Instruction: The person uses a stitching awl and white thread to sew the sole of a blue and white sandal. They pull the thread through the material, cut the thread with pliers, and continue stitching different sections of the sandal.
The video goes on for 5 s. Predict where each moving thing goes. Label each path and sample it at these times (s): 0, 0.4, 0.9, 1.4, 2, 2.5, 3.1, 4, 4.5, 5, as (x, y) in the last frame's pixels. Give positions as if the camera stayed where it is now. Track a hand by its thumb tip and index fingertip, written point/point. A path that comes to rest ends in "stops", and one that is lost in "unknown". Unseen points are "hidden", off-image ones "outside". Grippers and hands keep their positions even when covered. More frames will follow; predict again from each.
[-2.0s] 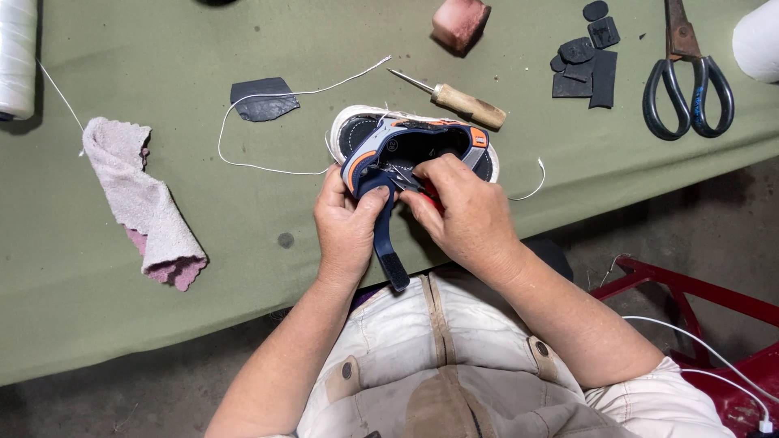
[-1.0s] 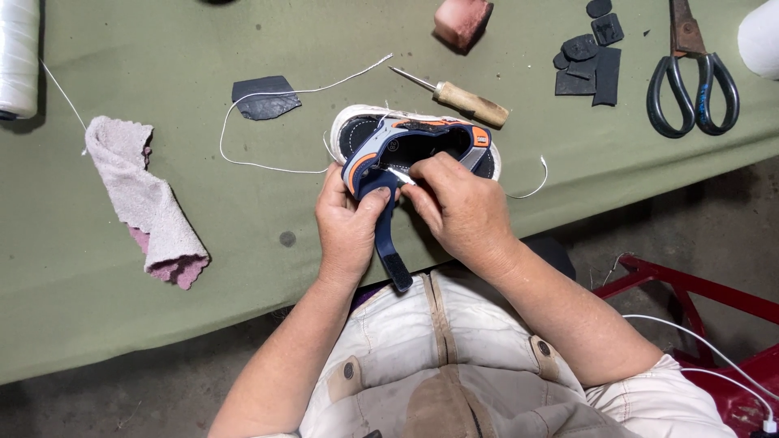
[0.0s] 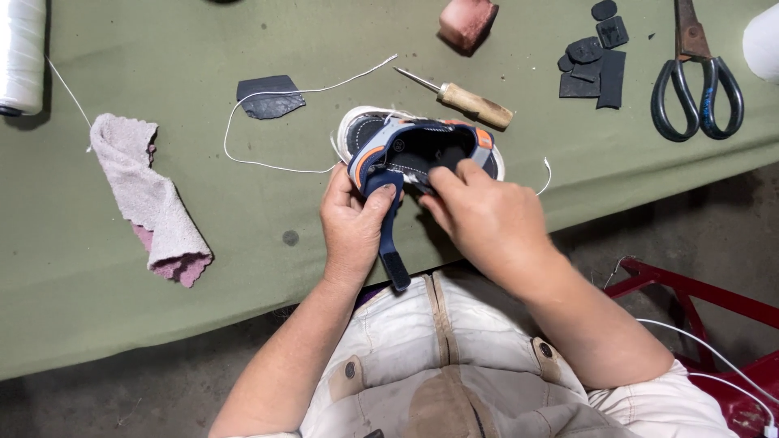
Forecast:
blue and white sandal: (419, 150) (421, 146) (424, 147) (428, 148) (427, 150) (420, 154) (418, 157) (408, 190) (400, 190) (397, 192)
red thread snips: (426, 189) (432, 187) (414, 203) (404, 187) (413, 223) (573, 159) (511, 170) (546, 118) stops
left hand: (391, 183)/(377, 181) (391, 180)/(381, 176) (383, 182)/(368, 166) (395, 183)/(380, 173) (393, 184)/(381, 168) (387, 177)/(375, 171) (382, 181)/(367, 167) (405, 149)/(406, 142) (384, 158)/(371, 128) (384, 207)/(309, 155)
right hand: (429, 201)/(440, 188) (432, 203)/(429, 175) (412, 211)/(408, 184) (404, 192)/(404, 178) (412, 224)/(400, 219) (562, 159)/(562, 132) (480, 184)/(490, 152) (456, 196)/(467, 122) (591, 140)/(586, 92) unknown

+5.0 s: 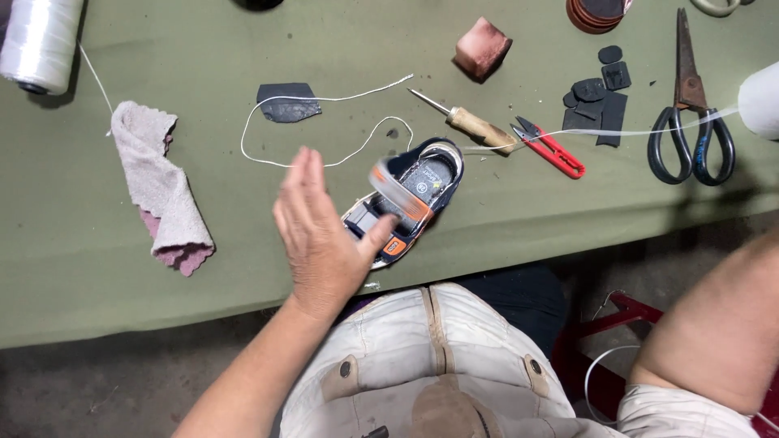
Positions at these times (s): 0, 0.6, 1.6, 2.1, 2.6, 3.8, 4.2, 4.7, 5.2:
blue and white sandal: (404, 202) (433, 241) (423, 226) (424, 225) (430, 225) (403, 188) (388, 178) stops
wooden-handled stitching awl: (467, 123) (467, 123) (467, 123) (467, 123) (467, 123) (460, 205) (443, 185) (434, 178) (435, 174)
white thread: (253, 123) (248, 127) hidden hidden (362, 84) stops
left hand: (390, 215)/(324, 158) (408, 251)/(404, 217) (394, 210)/(400, 195) (404, 209)/(419, 170) (411, 204)/(428, 185) (390, 168)/(374, 163) (379, 139)/(360, 163) stops

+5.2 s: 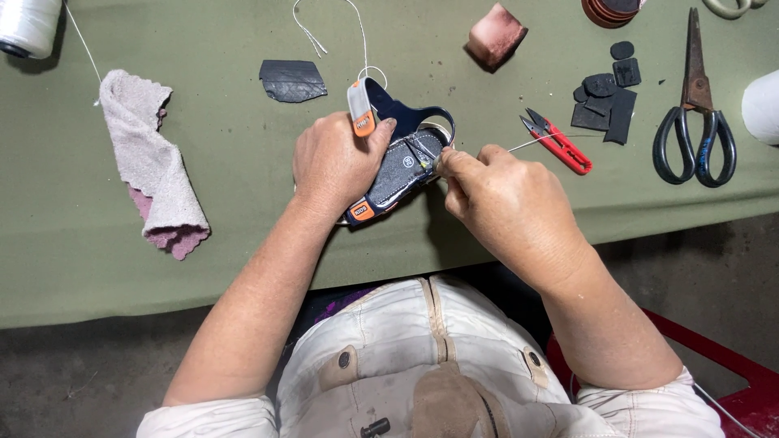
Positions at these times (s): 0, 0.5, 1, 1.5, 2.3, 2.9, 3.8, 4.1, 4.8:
blue and white sandal: (393, 169) (397, 174) (400, 176) (397, 169) (424, 189) (399, 205) stops
wooden-handled stitching awl: (441, 162) (436, 160) hidden hidden (467, 219) (466, 208) stops
left hand: (386, 121)/(365, 151) (397, 158)/(376, 150) (387, 155)/(380, 149) (386, 150)/(381, 152) (413, 188)/(396, 146) (395, 163)/(403, 150) (394, 145)/(396, 146) (396, 132)/(398, 135) (380, 156)/(383, 156)
right hand: (459, 182)/(447, 161) (443, 191)/(440, 167) (436, 194)/(431, 175) (417, 192)/(418, 169) (452, 223)/(460, 202) (449, 211)/(452, 190) stops

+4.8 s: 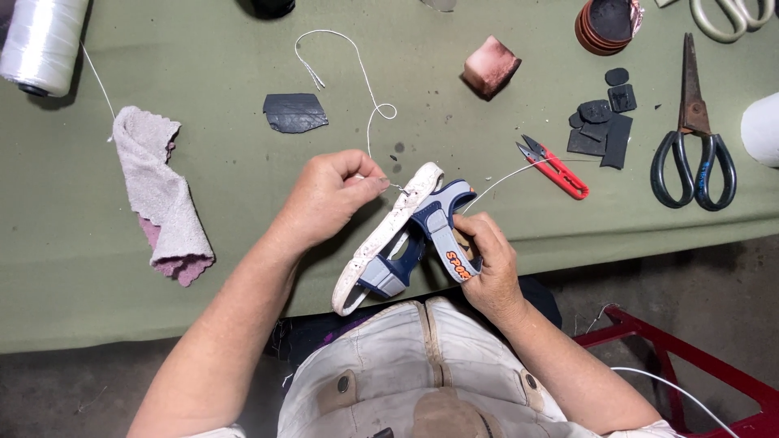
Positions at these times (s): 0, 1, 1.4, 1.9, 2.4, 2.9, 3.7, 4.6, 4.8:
blue and white sandal: (398, 238) (402, 238) (405, 231) (396, 228) (385, 227) (383, 227) (384, 215) (383, 222) (385, 222)
wooden-handled stitching awl: (463, 240) (461, 239) (442, 237) (416, 231) (409, 231) (413, 237) (421, 228) (420, 199) (426, 199)
white thread: (376, 106) (372, 123) (363, 121) stops
left hand: (379, 190)/(382, 189) (399, 215)/(388, 208) (381, 223)/(376, 195) (375, 219)/(363, 197) (372, 205)/(362, 192) (366, 208)/(368, 181) (369, 193)/(373, 186) (375, 181)/(372, 197) (372, 176)/(366, 199)
right hand: (442, 243)/(448, 221) (439, 242)/(447, 221) (433, 243)/(437, 218) (409, 242)/(416, 215) (402, 242)/(403, 204) (413, 252)/(402, 204) (429, 241)/(413, 199) (399, 211)/(407, 197) (414, 213)/(416, 194)

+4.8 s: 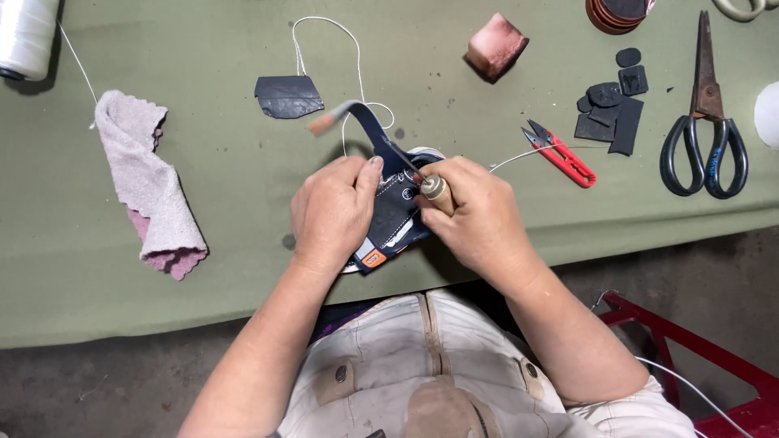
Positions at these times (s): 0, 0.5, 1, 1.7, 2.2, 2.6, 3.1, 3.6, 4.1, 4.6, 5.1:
wooden-handled stitching awl: (431, 186) (439, 166) (469, 171) (432, 173) (436, 175) (456, 165) (437, 176) (441, 176) (441, 179) (455, 184) (453, 182)
left hand: (374, 162)/(367, 187) (390, 174)/(391, 167) (393, 157)/(377, 184) (393, 161)/(377, 183) (395, 159)/(383, 179) (398, 164)/(380, 186) (397, 164)/(377, 184) (399, 161)/(378, 182) (398, 162)/(376, 184) (395, 163)/(389, 180) (393, 164)/(383, 181)
right hand: (418, 201)/(420, 181) (432, 180)/(429, 151) (513, 168)/(479, 171) (464, 160)/(456, 180) (460, 177)/(439, 170) (477, 152)/(448, 156) (472, 153)/(458, 178) (476, 167)/(457, 179) (472, 197)/(458, 178) (469, 195)/(468, 183) (468, 193)/(463, 186)

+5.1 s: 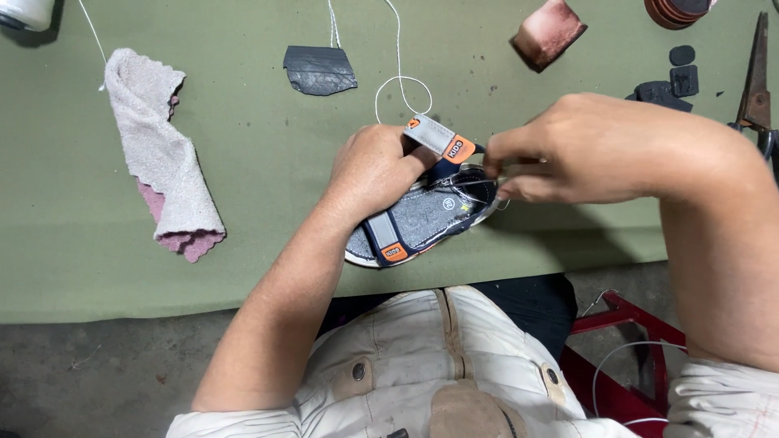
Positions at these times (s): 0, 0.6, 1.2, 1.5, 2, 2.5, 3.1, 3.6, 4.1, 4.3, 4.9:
wooden-handled stitching awl: (497, 178) (502, 124) stops
left hand: (428, 153)/(414, 170) (426, 146)/(419, 152) (428, 151)/(414, 150) (430, 139)/(417, 154) (439, 153)/(443, 165) (416, 166)/(435, 162) (423, 184)/(431, 165) (429, 183)/(430, 167) (432, 176)/(429, 166) stops
right hand: (511, 190)/(504, 181) (494, 215)/(512, 189) (479, 186)/(485, 175) (468, 197)/(476, 181) (456, 177)/(466, 178) unknown

